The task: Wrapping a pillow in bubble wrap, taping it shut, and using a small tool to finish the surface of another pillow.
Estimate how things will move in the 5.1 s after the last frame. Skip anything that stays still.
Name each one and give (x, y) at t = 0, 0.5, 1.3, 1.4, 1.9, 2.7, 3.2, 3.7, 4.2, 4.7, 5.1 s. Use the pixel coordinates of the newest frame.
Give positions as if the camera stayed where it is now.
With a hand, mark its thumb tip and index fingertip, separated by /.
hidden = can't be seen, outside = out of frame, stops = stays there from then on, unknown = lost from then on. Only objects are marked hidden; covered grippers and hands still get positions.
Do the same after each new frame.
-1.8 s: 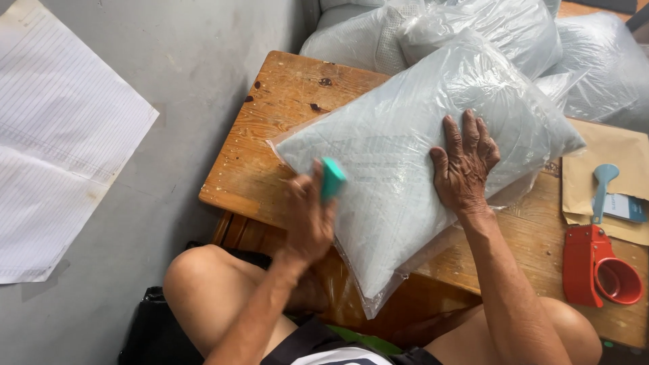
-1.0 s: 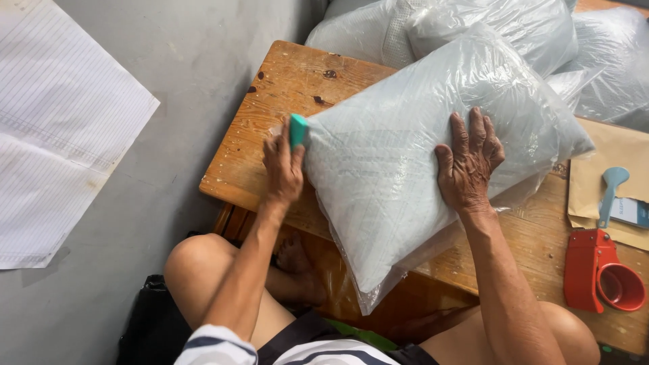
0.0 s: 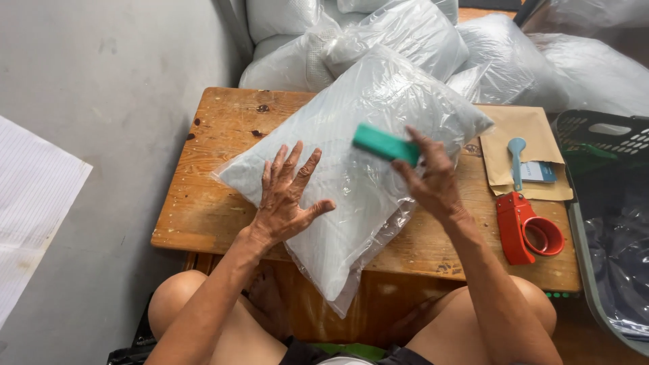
small teal brush: (386, 145) (341, 235) (331, 277) (354, 231) (322, 220) (303, 211) (442, 84) (459, 52) (401, 31) (252, 189) (395, 76)
left hand: (338, 209)/(320, 153) (316, 174)/(313, 145) (318, 181)/(311, 148) (321, 185)/(311, 149) (256, 204)/(250, 177) (257, 169)/(253, 175) (310, 198)/(256, 169) (311, 211)/(260, 175) (314, 218)/(264, 182) (306, 213)/(279, 185) (307, 215)/(258, 178)
right hand: (396, 165)/(405, 137) (351, 248)/(355, 225) (354, 269)/(346, 246) (376, 241)/(369, 215) (340, 233)/(332, 207) (320, 224)/(303, 199) (438, 107)/(448, 85) (452, 75)/(462, 57) (408, 51)/(409, 25) (274, 210)/(262, 183) (393, 98)/(402, 72)

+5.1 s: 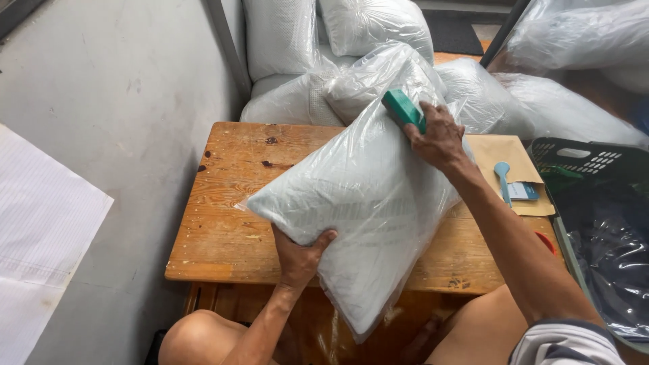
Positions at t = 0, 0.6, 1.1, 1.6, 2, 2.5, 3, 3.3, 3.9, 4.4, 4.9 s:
white pillow in clear plastic bag: (367, 191) (363, 188) (329, 145) (375, 163) (378, 166) (381, 198) (373, 194) (376, 197) (378, 202) stops
small teal brush: (404, 111) (354, 272) (384, 202) (466, 104) (328, 278) (484, 170) (395, 231) (355, 322) (423, 192) (444, 208) (337, 300)
left hand: (336, 234)/(288, 203) (296, 197)/(278, 195) (304, 185)/(254, 170) (346, 243)/(305, 198) (333, 241)/(319, 203) (341, 276)/(353, 245) (336, 269)/(348, 245) (329, 280)/(346, 249) (337, 214)/(338, 186) (329, 218)/(326, 187) (307, 221)/(267, 205)
right hand: (403, 129)/(409, 107) (374, 283)/(370, 258) (387, 224)/(394, 195) (464, 124)/(478, 98) (358, 298)/(348, 262) (477, 188)/(496, 161) (405, 251)/(403, 220) (378, 322)/(361, 302) (428, 215)/(438, 182) (445, 231)/(458, 202) (362, 305)/(343, 275)

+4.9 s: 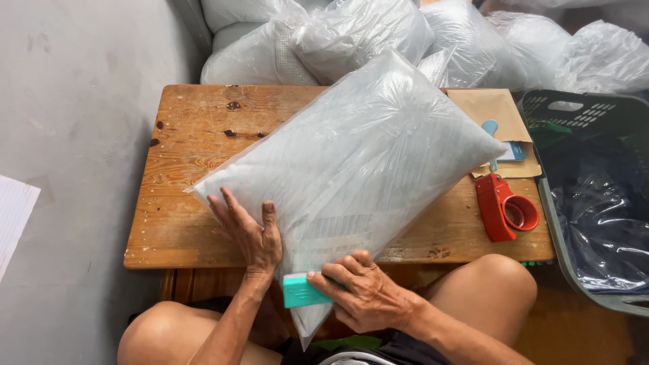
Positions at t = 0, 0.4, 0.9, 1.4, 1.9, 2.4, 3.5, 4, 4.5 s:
white pillow in clear plastic bag: (347, 177) (342, 186) (346, 179) (333, 191) (339, 185) (338, 197) (345, 191) (344, 189) (341, 184)
small teal brush: (307, 290) (435, 107) (284, 294) (392, 107) (269, 260) (360, 106) (292, 119) (309, 87) (260, 171)
left hand: (272, 203)/(225, 186) (288, 207)/(218, 213) (257, 216)/(253, 211) (276, 208)/(247, 200) (245, 218)/(257, 205) (293, 231)/(258, 197) (311, 246)/(283, 215) (309, 250)/(290, 226) (303, 249)/(291, 219)
right hand: (335, 293)/(312, 264) (439, 125)/(442, 94) (313, 304)/(286, 282) (399, 131)/(395, 101) (295, 272)/(262, 244) (366, 124)/(364, 101) (313, 136)/(297, 114) (325, 99)/(318, 86) (280, 191)/(265, 167)

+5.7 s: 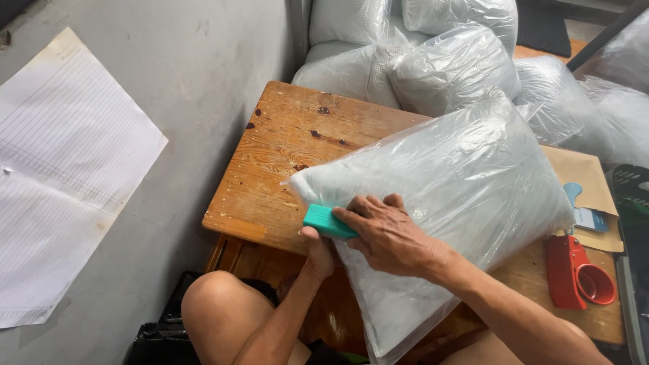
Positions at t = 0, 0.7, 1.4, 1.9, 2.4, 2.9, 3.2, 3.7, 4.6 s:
white pillow in clear plastic bag: (431, 208) (436, 204) (431, 200) (427, 206) (426, 201) (426, 195) (423, 198) (427, 193) (470, 206)
small teal brush: (330, 222) (375, 364) (368, 363) (485, 190) (498, 235) (369, 321) (520, 218) (372, 310) (418, 258)
left hand: (302, 228)/(343, 193) (317, 186)/(343, 177) (331, 180)/(334, 180) (341, 172)/(332, 184) (340, 173)/(333, 190) (330, 185)/(331, 190) (343, 169)/(336, 187) (334, 169)/(327, 187) (370, 214)/(343, 179)
right hand: (353, 237)/(334, 212) (388, 353)/(377, 351) (395, 354)/(369, 329) (481, 213)/(491, 188) (499, 265)/(520, 233) (394, 323)/(388, 299) (504, 239)/(530, 217) (389, 316)/(387, 289) (418, 283)/(439, 242)

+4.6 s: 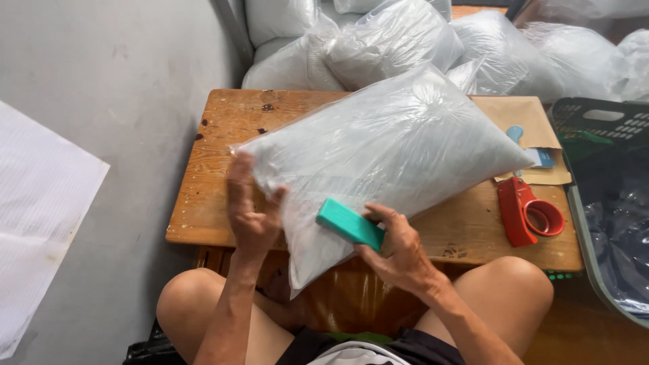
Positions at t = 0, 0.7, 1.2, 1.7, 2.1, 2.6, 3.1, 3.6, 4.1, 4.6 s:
small teal brush: (351, 224) (295, 163) (315, 253) (247, 148) (274, 123) (232, 140) (312, 268) (317, 222) (234, 152) (292, 119)
left hand: (289, 192)/(256, 163) (302, 175)/(289, 153) (322, 266)/(308, 238) (251, 150)/(241, 152) (273, 124)/(263, 119) (240, 145)/(231, 140) (315, 282)/(306, 250) (324, 236)/(310, 207) (242, 156)/(231, 150) (294, 131)/(289, 122)
right hand: (356, 248)/(366, 205) (363, 158)/(370, 131) (368, 163)/(372, 138) (367, 171)/(373, 142) (367, 170)/(373, 141) (369, 172)/(375, 142) (371, 170)/(374, 144) (377, 173)/(376, 146) (371, 172)/(372, 145) (371, 173)/(372, 146)

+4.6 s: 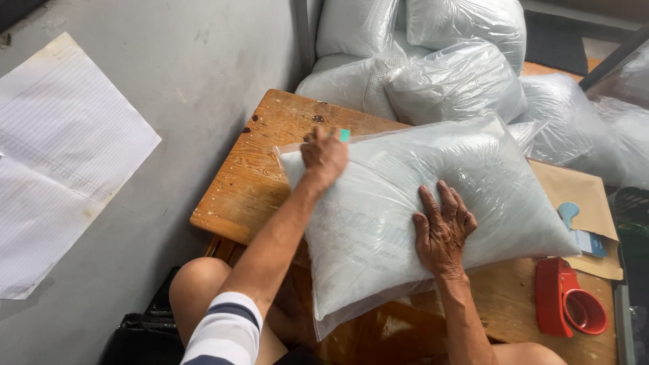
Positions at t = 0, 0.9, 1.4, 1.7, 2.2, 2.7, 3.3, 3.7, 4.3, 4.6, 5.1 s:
white pillow in clear plastic bag: (424, 208) (428, 203) (423, 203) (424, 201) (425, 204) (422, 204) (414, 196) (410, 197) (402, 203) stops
small teal brush: (343, 137) (384, 301) (329, 172) (351, 334) (378, 303) (378, 211) (504, 226) (318, 320) (352, 294) (498, 252) (352, 285)
left hand: (341, 149)/(338, 139) (376, 310)/(391, 283) (333, 189)/(331, 161) (346, 335)/(357, 317) (373, 324)/(373, 279) (339, 150)/(370, 138) (393, 202)/(385, 158) (390, 195)/(382, 155) (385, 188)/(380, 153) (389, 195)/(383, 155) (384, 199)/(379, 164)
right hand: (414, 216)/(421, 187) (426, 212)/(425, 187) (428, 212)/(426, 189) (426, 210)/(425, 188) (371, 326)/(382, 267) (371, 227)/(377, 204) (487, 235)/(511, 222) (325, 327)/(338, 299) (355, 308)/(362, 289) (482, 266)/(518, 250) (362, 297)/(369, 265)

